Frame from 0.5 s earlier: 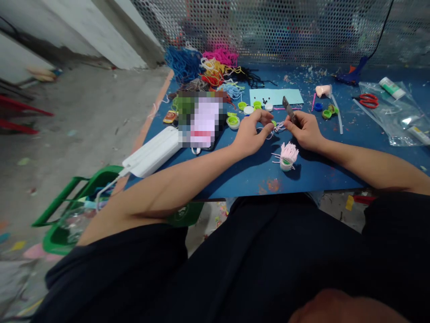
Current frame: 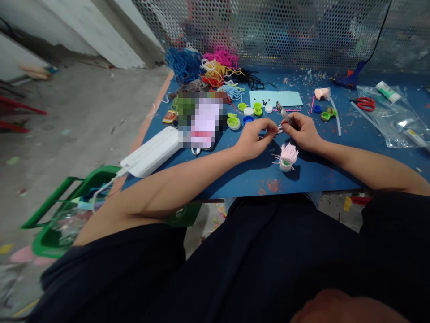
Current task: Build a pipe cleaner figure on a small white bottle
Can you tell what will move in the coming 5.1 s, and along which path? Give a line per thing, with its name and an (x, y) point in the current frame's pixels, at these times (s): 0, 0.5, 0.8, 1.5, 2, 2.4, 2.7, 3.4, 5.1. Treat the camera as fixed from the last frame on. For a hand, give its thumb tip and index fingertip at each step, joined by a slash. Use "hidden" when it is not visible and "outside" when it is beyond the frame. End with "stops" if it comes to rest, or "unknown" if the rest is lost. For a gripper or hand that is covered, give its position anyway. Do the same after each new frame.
small white bottle with pink yarn: (288, 158) (288, 157) (293, 159) (291, 136) (282, 74) (279, 89) (273, 88) stops
flat metal blade: (283, 112) (274, 129) (288, 134) stops
blue hot glue gun: (349, 79) (349, 79) (349, 79) (353, 74) outside (339, 6) (338, 13) (329, 21) (320, 45)
left hand: (272, 132)/(277, 135) (284, 171)/(285, 159) (290, 173)/(288, 166) (292, 153)/(290, 145) (293, 86)/(284, 90) (289, 99)/(282, 100) (283, 98)/(276, 101) (287, 96)/(276, 99) (287, 99)/(274, 104)
right hand: (279, 127)/(283, 128) (285, 130)/(280, 120) (311, 88)/(309, 84) (357, 74)/(358, 69) (344, 4)/outside (326, 35)/(336, 30) (320, 31)/(330, 30) (318, 40)/(320, 31) (315, 54)/(320, 50)

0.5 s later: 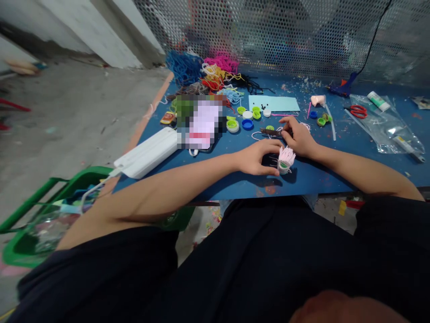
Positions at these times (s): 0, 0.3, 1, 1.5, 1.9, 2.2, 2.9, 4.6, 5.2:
small white bottle with pink yarn: (286, 161) (290, 162) (289, 140) (280, 81) (277, 95) (271, 94) stops
flat metal blade: (271, 133) (286, 138) stops
blue hot glue gun: (342, 88) (342, 88) (346, 84) outside (332, 25) (331, 31) (324, 37) (316, 58) (312, 63)
left hand: (281, 174)/(282, 162) (287, 176)/(285, 169) (289, 156)/(287, 149) (291, 93)/(282, 96) (286, 105)/(279, 106) (281, 104)/(274, 106) (284, 102)/(274, 104) (285, 104)/(272, 109) (287, 104)/(275, 106)
right hand: (282, 134)/(278, 124) (307, 95)/(305, 91) (350, 84)/(350, 80) (337, 22)/(334, 6) (321, 49)/(330, 45) (315, 45)/(324, 45) (314, 53)/(316, 45) (311, 65)/(316, 62) unknown

